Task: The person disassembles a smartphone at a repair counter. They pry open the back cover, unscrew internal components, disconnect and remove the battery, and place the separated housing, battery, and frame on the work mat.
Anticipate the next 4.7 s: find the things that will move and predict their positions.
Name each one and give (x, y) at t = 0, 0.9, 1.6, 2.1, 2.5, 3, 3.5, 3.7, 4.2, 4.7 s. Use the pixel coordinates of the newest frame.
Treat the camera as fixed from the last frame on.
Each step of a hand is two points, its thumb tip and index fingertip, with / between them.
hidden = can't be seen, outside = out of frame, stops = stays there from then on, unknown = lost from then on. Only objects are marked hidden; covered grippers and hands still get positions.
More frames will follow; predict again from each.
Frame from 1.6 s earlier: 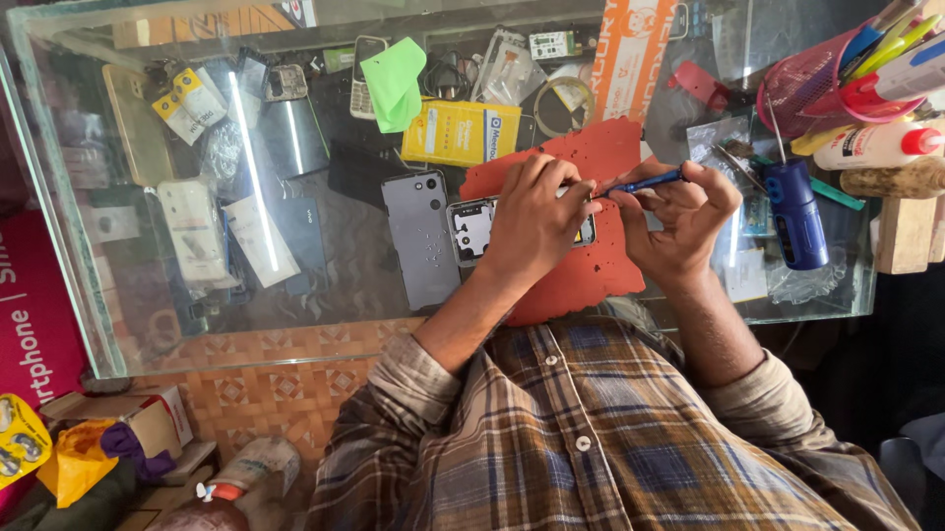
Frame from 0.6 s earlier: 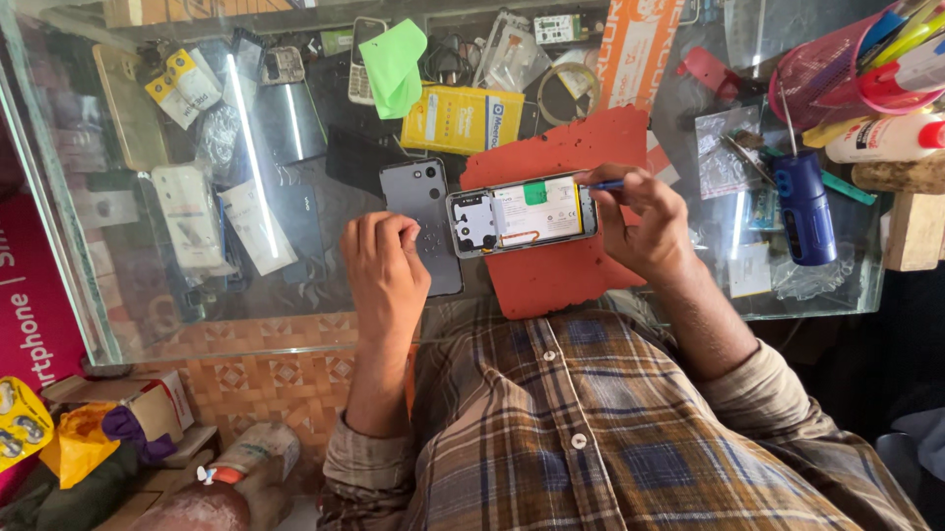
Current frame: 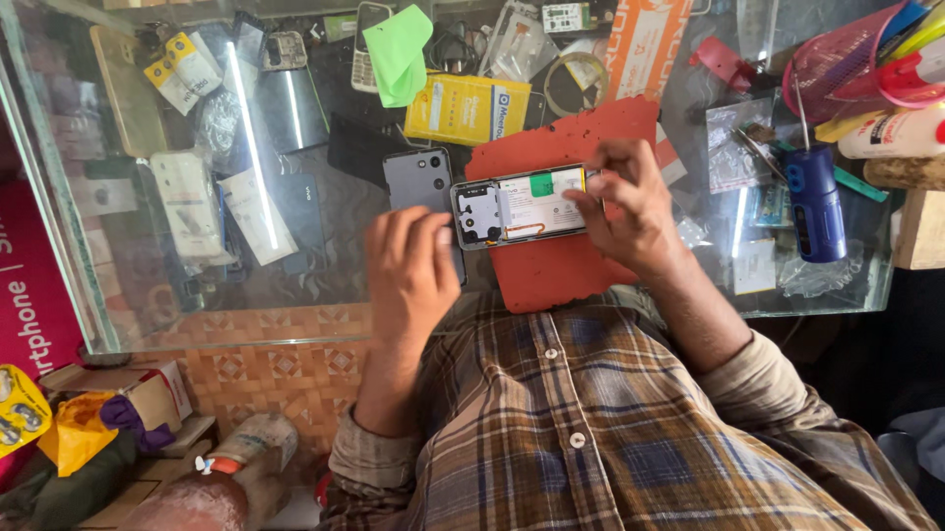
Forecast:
blue precision screwdriver: (596, 178) (595, 180) (586, 188) (592, 180) (576, 183) (586, 174) (602, 154) (615, 147) (621, 125) (585, 153)
left hand: (448, 229)/(446, 216) (569, 241)/(544, 189) (561, 237)/(535, 190) (563, 242)/(553, 193) (568, 237)/(563, 193) (571, 235)/(562, 190) (558, 188)/(557, 171) (561, 172)/(562, 167) (529, 182)/(520, 163) (393, 243)/(384, 241)
right hand: (574, 191)/(593, 180) (591, 177)/(613, 170) (578, 203)/(597, 197) (584, 188)/(613, 175) (584, 201)/(594, 187) (567, 171)/(610, 149) (599, 166)/(634, 128) (611, 163)/(650, 122) (602, 147)/(666, 95) (584, 164)/(600, 142)

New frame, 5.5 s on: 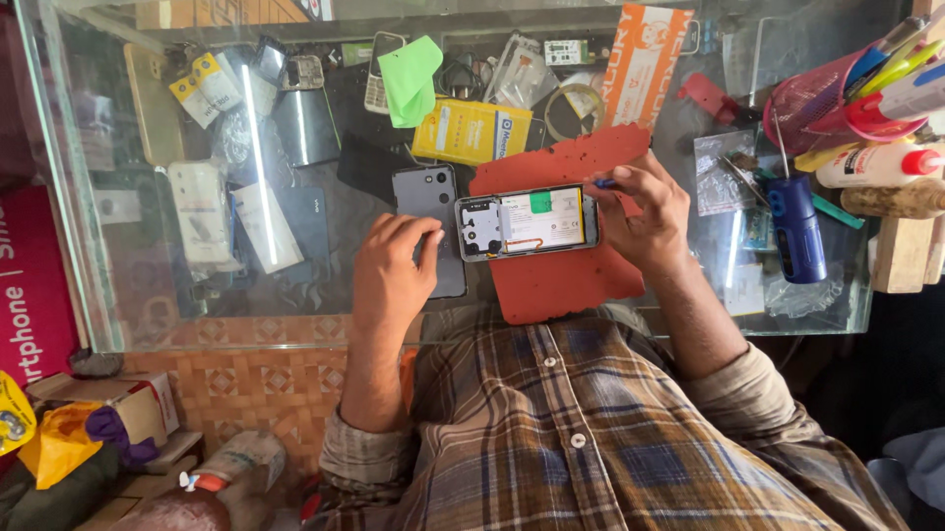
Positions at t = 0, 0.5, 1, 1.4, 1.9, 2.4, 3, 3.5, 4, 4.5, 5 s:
blue precision screwdriver: (604, 183) (603, 183) (602, 183) (585, 187) (582, 196) (576, 191) (579, 186) (582, 188) (612, 182) (714, 169) (680, 186)
left hand: (438, 231)/(434, 225) (566, 208)/(583, 152) (588, 201)/(613, 172) (584, 199)/(589, 172) (592, 196)/(600, 169) (594, 194)/(597, 169) (594, 193)/(597, 166) (597, 200)/(607, 163) (578, 218)/(561, 183) (559, 195)/(564, 190) (548, 208)/(537, 194)
right hand: (594, 182)/(621, 165) (594, 204)/(595, 187) (610, 210)/(622, 168) (592, 225)/(603, 178) (593, 223)/(599, 170) (596, 225)/(598, 166) (602, 220)/(600, 163) (600, 216)/(595, 164) (600, 191)/(639, 158) (701, 198)/(738, 127) (659, 196)/(682, 150)

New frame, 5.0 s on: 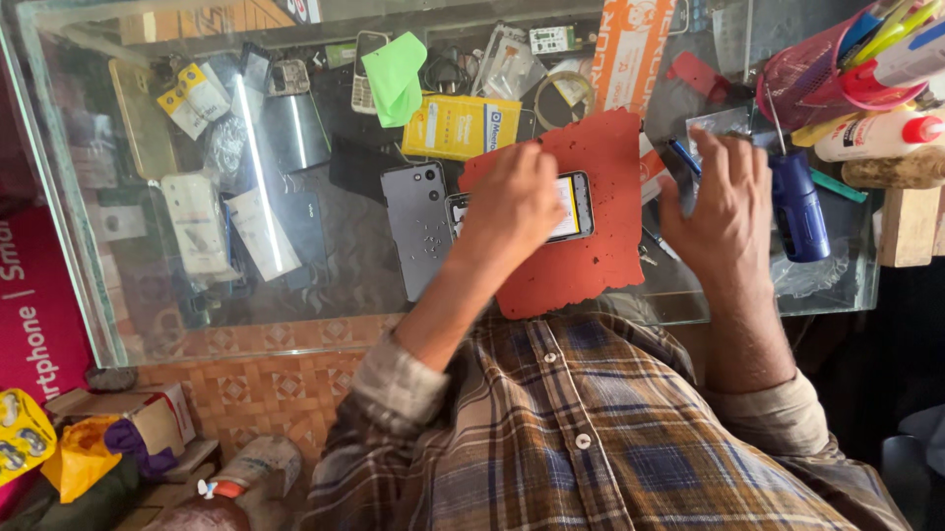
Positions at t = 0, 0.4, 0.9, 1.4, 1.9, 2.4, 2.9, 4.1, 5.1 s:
opened smartphone: (521, 215) (520, 212) (534, 225) (565, 200) (530, 175) (534, 182) (539, 194) (585, 220) (583, 271)
pale green phone frame: hidden hidden hidden (579, 202) (537, 177) (539, 183) (545, 194) (587, 219) (584, 270)
black motherboard cover plate: (459, 215) (459, 215) (486, 240) hidden hidden hidden hidden hidden hidden
left hand: (551, 196)/(540, 181) (409, 257)/(400, 247) (426, 225)/(427, 207) (592, 211)/(582, 184) (580, 202)/(506, 129) (590, 208)/(514, 130) (582, 204)/(522, 134) (609, 262)/(543, 165) (583, 313)/(585, 207)
right hand: (671, 180)/(696, 130) (570, 242)/(565, 164) (578, 252)/(568, 175) (616, 215)/(643, 134) (597, 256)/(591, 251) (592, 261)/(587, 247) (591, 260)/(581, 237) (654, 203)/(651, 191) (647, 279)/(628, 238)

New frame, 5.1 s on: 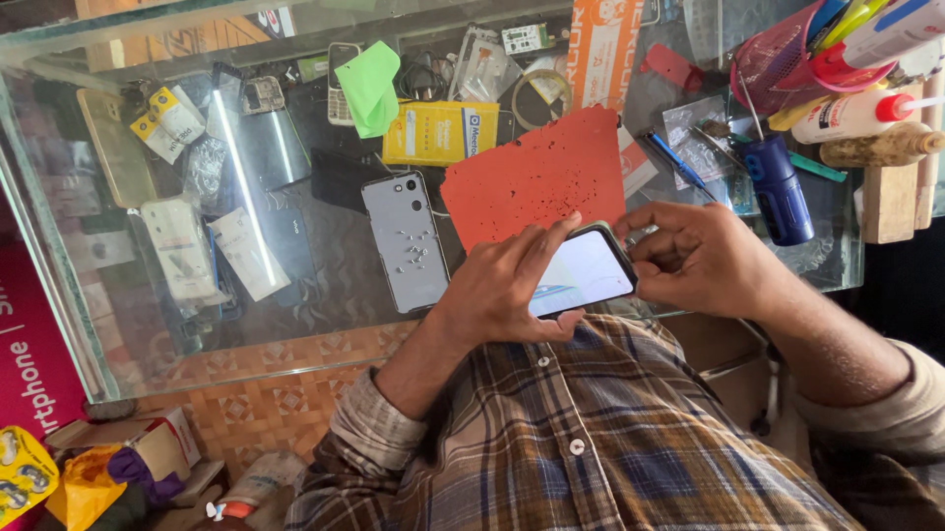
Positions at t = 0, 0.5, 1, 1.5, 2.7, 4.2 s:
opened smartphone: (573, 274) (570, 281) (566, 295) (569, 181) (552, 224) (579, 258)
pale green phone frame: (574, 271) (571, 278) (567, 292) (575, 173) (555, 221) (582, 253)
left hand: (576, 315)/(570, 210) (575, 325)/(577, 218) (571, 331)/(595, 234) (566, 230)/(531, 137) (604, 243)/(538, 163) (584, 297)/(571, 207)
right hand: (638, 276)/(616, 237) (638, 271)/(619, 249) (643, 275)/(638, 267) (669, 225)/(657, 197) (610, 228)/(612, 178) (646, 270)/(621, 241)

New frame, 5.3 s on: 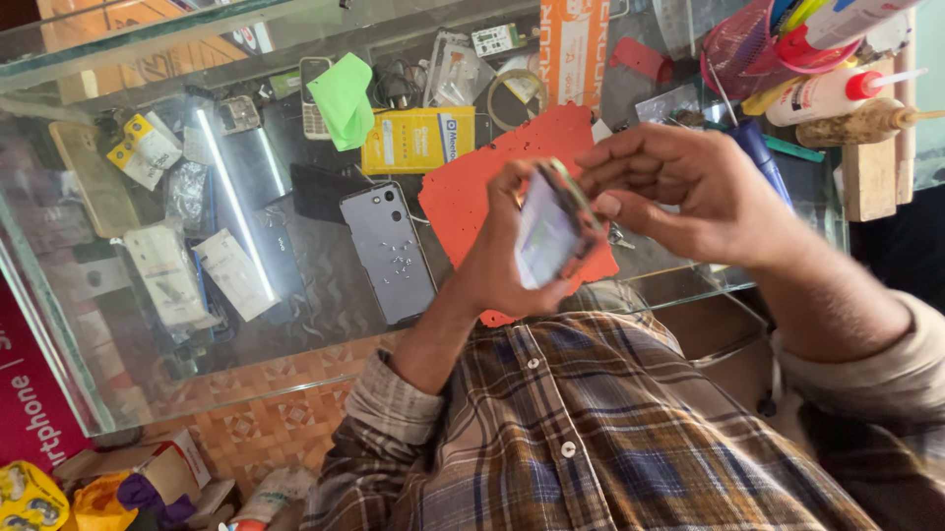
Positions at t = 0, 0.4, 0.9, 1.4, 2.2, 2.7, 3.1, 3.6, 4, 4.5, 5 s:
opened smartphone: (555, 227) (493, 199) (521, 194) (542, 239) (369, 321) (472, 260) (513, 249) (513, 241) (502, 234) (513, 229) (547, 215)
pale green phone frame: (563, 223) (488, 195) (485, 219) (486, 255) (307, 375) (425, 306) (485, 284) (484, 279) (436, 269) (351, 276) (394, 239)
black motherboard cover plate: hidden (468, 148) (506, 143) (521, 184) (408, 223) (400, 223) stops
left hand: (568, 273)/(548, 181) (451, 211)/(493, 146) (494, 210)/(467, 118) (488, 242)/(501, 153) (266, 382)/(286, 265) (424, 316)/(406, 192) (503, 295)/(459, 176) (498, 288)/(462, 171) (414, 262)/(444, 164) (377, 252)/(305, 215) (439, 210)/(326, 181)
right hand: (609, 209)/(586, 166) (506, 303)/(550, 193) (545, 305)/(525, 237) (556, 216)/(551, 203) (430, 204)/(424, 190) (472, 256)/(463, 242) (503, 245)/(504, 231) (514, 244)/(500, 231) (526, 215)/(543, 175) (544, 213)/(539, 202) (580, 196)/(573, 186)

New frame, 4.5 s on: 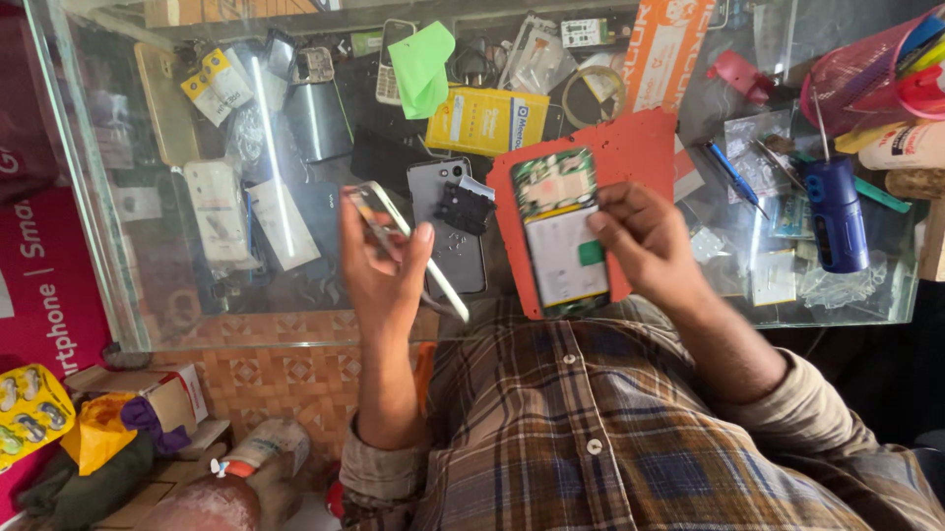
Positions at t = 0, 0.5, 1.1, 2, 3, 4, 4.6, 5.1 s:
opened smartphone: (563, 232) (600, 224) (599, 218) (577, 219) (583, 223) (559, 209) stops
pale green phone frame: (408, 251) (450, 222) (410, 227) (372, 240) stops
black motherboard cover plate: (464, 207) (464, 207) (418, 216) (376, 231) stops
gray phone back cover: (447, 229) (447, 229) (418, 234) (386, 240) stops
left hand: (436, 232)/(370, 186) (495, 202)/(397, 157) (444, 213)/(365, 171) (565, 231)/(562, 209) (574, 234)/(571, 210) (547, 223)/(541, 207) (538, 216)/(533, 198) (547, 221)/(543, 206)
right hand: (597, 221)/(593, 209) (636, 211)/(630, 200) (633, 205)/(628, 197) (609, 199)/(615, 188) (620, 210)/(615, 199) (599, 245)/(609, 217) (597, 232)/(600, 222) (593, 238)/(606, 233)

